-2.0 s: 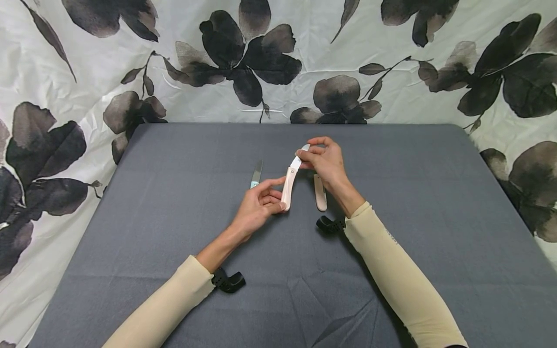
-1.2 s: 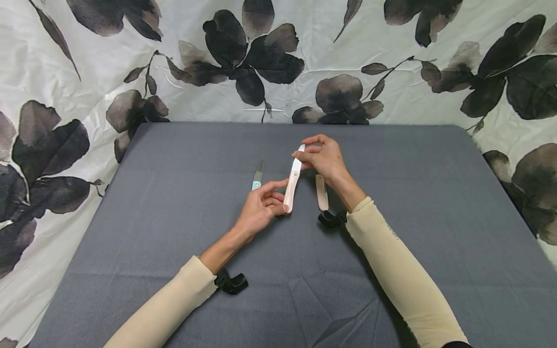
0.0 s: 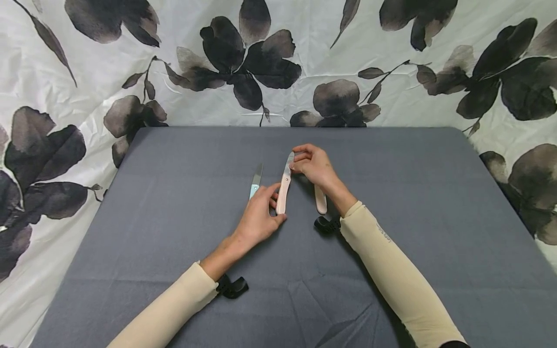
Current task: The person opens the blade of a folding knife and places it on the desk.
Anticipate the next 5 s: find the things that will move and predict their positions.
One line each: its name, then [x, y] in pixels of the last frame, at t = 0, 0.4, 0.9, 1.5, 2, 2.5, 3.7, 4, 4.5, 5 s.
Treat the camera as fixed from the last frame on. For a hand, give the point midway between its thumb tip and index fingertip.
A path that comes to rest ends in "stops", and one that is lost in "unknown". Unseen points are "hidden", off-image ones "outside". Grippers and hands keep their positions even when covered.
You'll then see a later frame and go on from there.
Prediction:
pink folding knife: [285, 183] [282, 187] [281, 191] [281, 192] [284, 197] [289, 191] stops
left hand: [290, 200] [289, 204] [288, 207] [289, 209] [296, 203] [310, 204] [326, 203] stops
right hand: [298, 157] [296, 159] [295, 161] [294, 164] [302, 162] [319, 166] [323, 179] stops

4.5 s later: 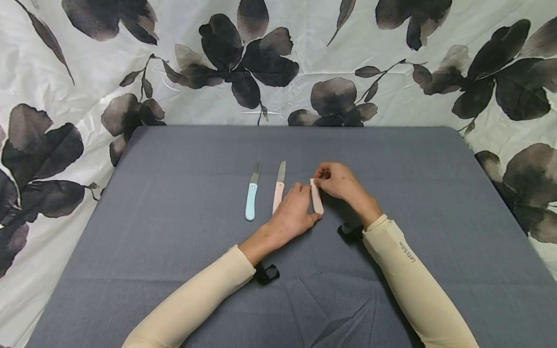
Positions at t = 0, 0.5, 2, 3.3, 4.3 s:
peach folding knife: [316, 196] [315, 194] [309, 174] [305, 178] [307, 179]
left hand: [324, 201] [322, 197] [315, 178] [311, 178] [312, 183]
right hand: [321, 180] [323, 177] [318, 165] [318, 170] [326, 172]

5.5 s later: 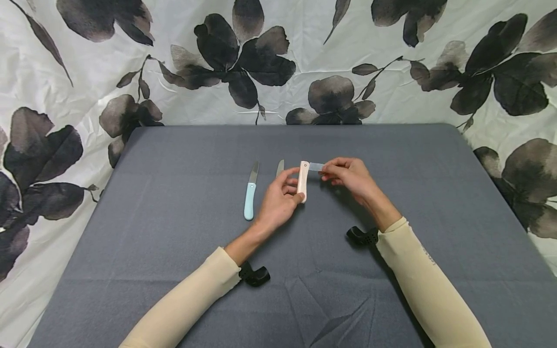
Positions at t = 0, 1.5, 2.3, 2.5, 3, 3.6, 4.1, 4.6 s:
peach folding knife: [303, 176] [313, 178] [317, 178] [317, 178] [320, 181] [319, 182] [318, 184] [316, 186]
left hand: [309, 181] [319, 187] [322, 189] [323, 190] [325, 193] [326, 198] [326, 201] [324, 202]
right hand: [329, 168] [336, 152] [334, 150] [332, 150] [333, 154] [333, 155] [332, 159] [330, 161]

